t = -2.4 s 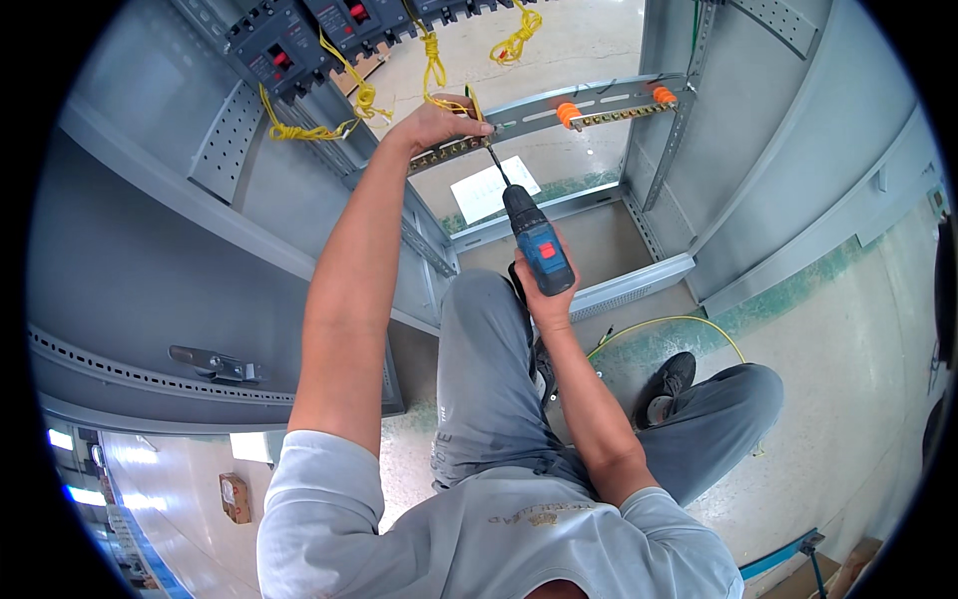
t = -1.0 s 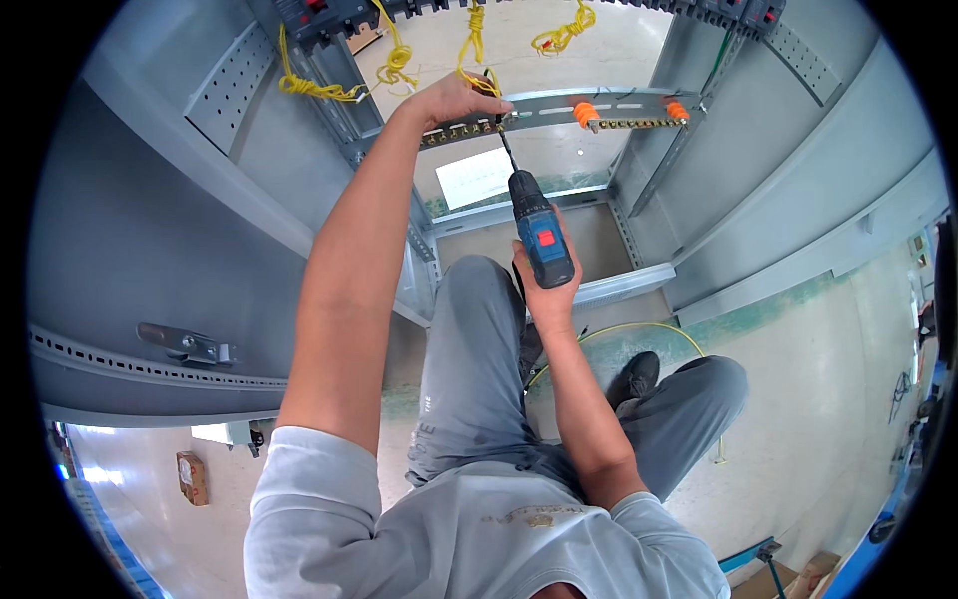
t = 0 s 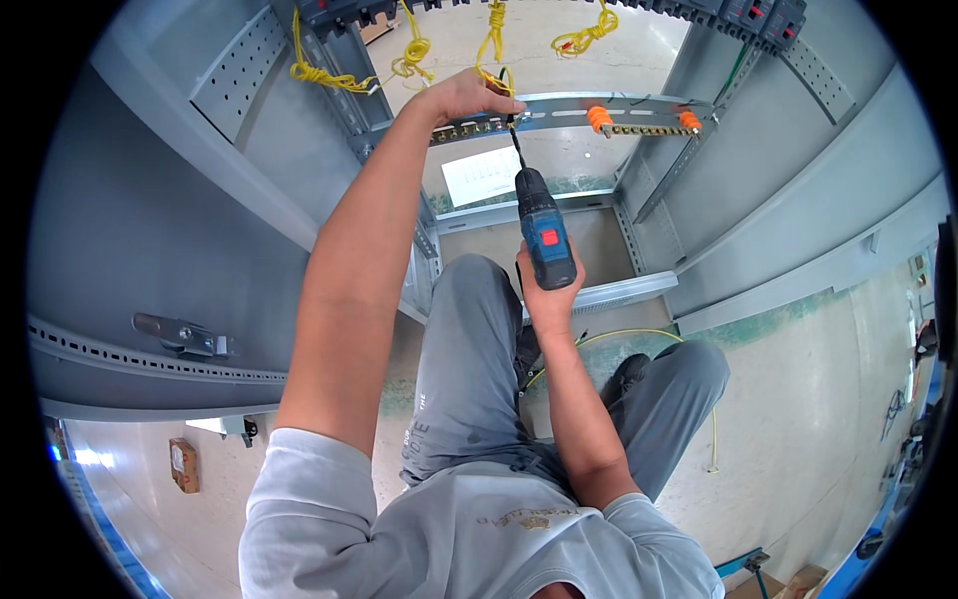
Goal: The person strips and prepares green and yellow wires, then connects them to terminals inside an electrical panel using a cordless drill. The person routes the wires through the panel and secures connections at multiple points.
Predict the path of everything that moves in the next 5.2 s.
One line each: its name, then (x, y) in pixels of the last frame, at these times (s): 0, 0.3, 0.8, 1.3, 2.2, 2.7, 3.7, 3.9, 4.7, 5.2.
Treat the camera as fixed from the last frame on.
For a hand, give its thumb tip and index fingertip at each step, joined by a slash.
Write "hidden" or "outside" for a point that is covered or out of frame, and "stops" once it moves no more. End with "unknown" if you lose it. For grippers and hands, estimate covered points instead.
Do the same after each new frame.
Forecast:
blue and black cordless drill: (545, 231) (538, 230) (541, 225) (551, 223) (582, 258) (636, 320) (646, 375) (636, 382) stops
left hand: (525, 112)/(512, 104) (523, 116)/(511, 105) (527, 120)/(509, 107) (531, 118)/(511, 107) (522, 123)/(503, 50) (517, 112)/(493, 80) (511, 102)/(494, 83) (515, 67)/(499, 79) (508, 78)/(498, 93) (518, 81)/(515, 93)
right hand: (523, 252)/(543, 227) (526, 246)/(546, 225) (528, 244)/(550, 215) (528, 243)/(550, 211) (564, 277)/(576, 249) (625, 336)/(629, 332) (638, 388)/(640, 388) (632, 392)/(640, 395) (636, 392)/(648, 396) (646, 322)/(651, 317)

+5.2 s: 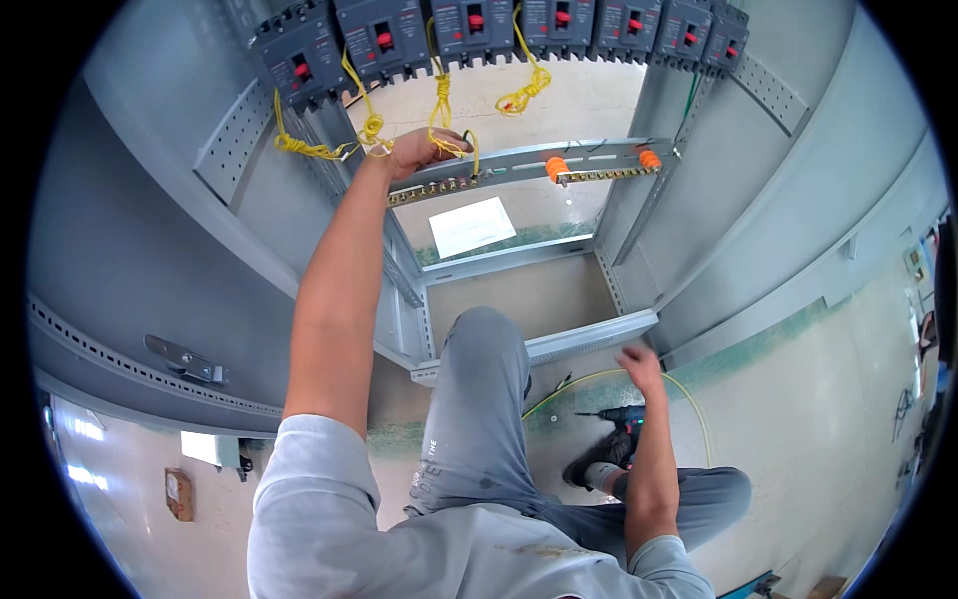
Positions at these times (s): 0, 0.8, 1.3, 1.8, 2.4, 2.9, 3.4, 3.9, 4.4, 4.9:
short green-yellow wire: (473, 139) (476, 135) (474, 139) (465, 145) (470, 139) (459, 138) (440, 137) (472, 140) stops
left hand: (480, 138)/(482, 150) (469, 150)/(462, 154) (471, 146)/(465, 155) (462, 146)/(455, 149) (464, 115)/(462, 137) (465, 144)/(460, 141) (440, 123)/(432, 116) (572, 336)/(565, 323) (538, 409)/(532, 402) (554, 393)/(545, 391)
right hand: (627, 361)/(633, 356) (477, 139)/(469, 132) (478, 145)/(478, 145) (475, 155)/(492, 160) (622, 279)/(623, 289) (628, 427)/(633, 430) (630, 427)/(640, 427) (623, 429)/(639, 417) (622, 432)/(643, 429) (624, 436)/(638, 439)

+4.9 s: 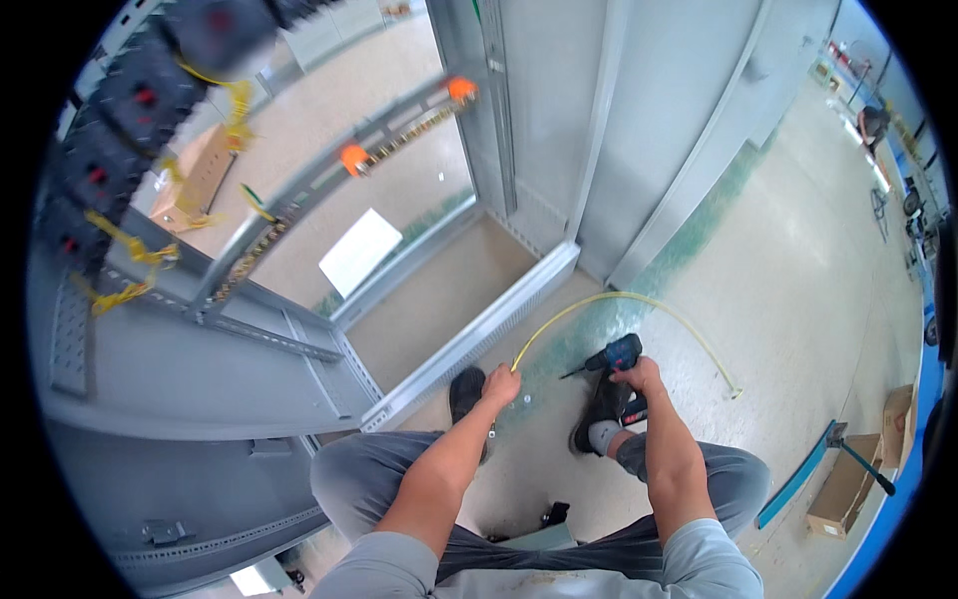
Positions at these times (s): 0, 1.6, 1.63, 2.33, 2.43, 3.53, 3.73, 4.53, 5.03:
long green-yellow wire: (621, 295) (538, 342) (534, 345) (517, 386) (532, 394) outside (295, 592) (280, 588) (271, 581)
short green-yellow wire: hidden hidden hidden (427, 474) (426, 509) outside outside outside (208, 596)
grey-green wheeled stool: (540, 536) hidden hidden (474, 589) outside outside outside hidden hidden
left hand: (515, 372)/(507, 373) (436, 379)/(435, 377) (435, 383)/(435, 381) (409, 497)/(411, 476) (407, 523)/(407, 506) outside outside outside/(225, 597) outside/(209, 594)
right hand: (611, 378)/(628, 372) (658, 474)/(665, 476) (660, 477)/(666, 480) (661, 515)/(668, 519) (654, 516)/(661, 519) (493, 577)/(506, 578) (496, 579)/(508, 580) (460, 560)/(468, 560) (223, 598)/(214, 588)

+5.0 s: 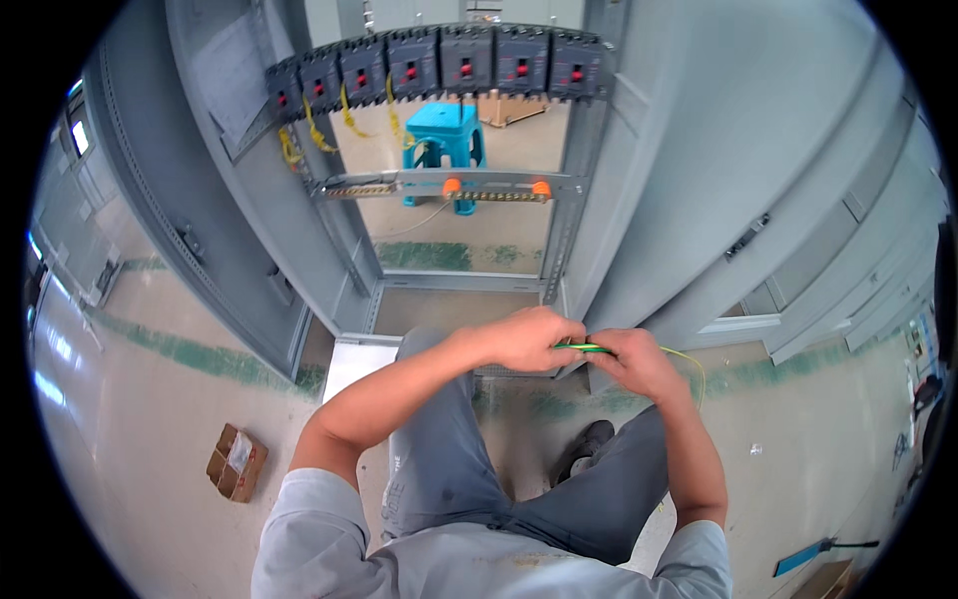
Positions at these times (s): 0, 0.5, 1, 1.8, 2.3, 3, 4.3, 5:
long green-yellow wire: (692, 361) (654, 376) (614, 363) (572, 365) (539, 372) (502, 349) (536, 356) (534, 342)
short green-yellow wire: (581, 347) (560, 333) (599, 323) (574, 287) (533, 291) (504, 273) (500, 362) (516, 284)
white-topped wheeled box stool: (359, 371) (350, 357) (349, 377) (330, 355) stops
left hand: (579, 356)/(574, 348) (408, 359)/(406, 358) (409, 375)/(407, 369) (376, 273)/(385, 266) (513, 223)/(539, 234) (495, 225)/(518, 235) (489, 363)/(475, 390) (430, 255)/(477, 257)
right hand: (596, 362)/(593, 345) (571, 348)/(577, 346) (607, 339)/(608, 331) (571, 298)/(550, 302) (539, 306)/(525, 303) (518, 294)/(497, 302) (532, 301)/(525, 335) (607, 277)/(575, 284)

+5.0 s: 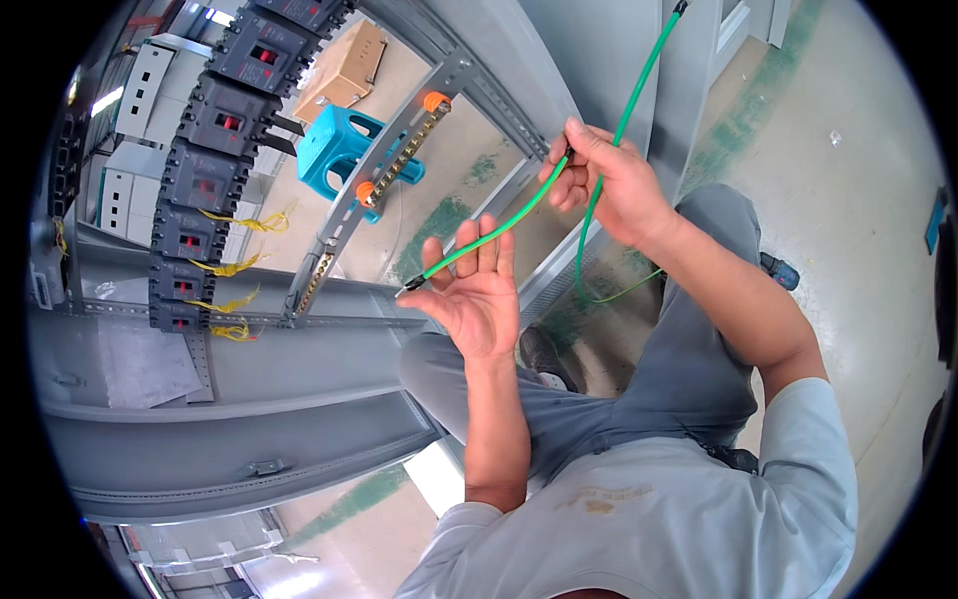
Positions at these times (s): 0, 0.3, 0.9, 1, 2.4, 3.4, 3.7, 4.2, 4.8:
long green-yellow wire: (581, 262) (590, 264) (590, 275) (588, 273) (580, 255) (577, 249) (574, 258) (537, 238) (399, 180)
short green-yellow wire: (500, 229) (518, 242) (525, 275) (522, 270) (477, 230) (505, 231) (469, 234) (493, 234) (401, 197)
left hand: (399, 296)/(437, 247) (400, 285)/(467, 262) (404, 219)/(463, 258) (401, 213)/(461, 256) (487, 217)/(489, 200) (518, 229)/(506, 195) (492, 204)/(488, 197) (512, 212)/(515, 217) (270, 186)/(301, 165)
right hand: (580, 118)/(556, 159) (583, 119)/(567, 164) (561, 164)/(569, 217) (556, 169)/(563, 217) (544, 146)/(533, 185) (537, 159)/(514, 176) (531, 172)/(509, 203) (563, 177)/(553, 146) (666, 216)/(652, 228)

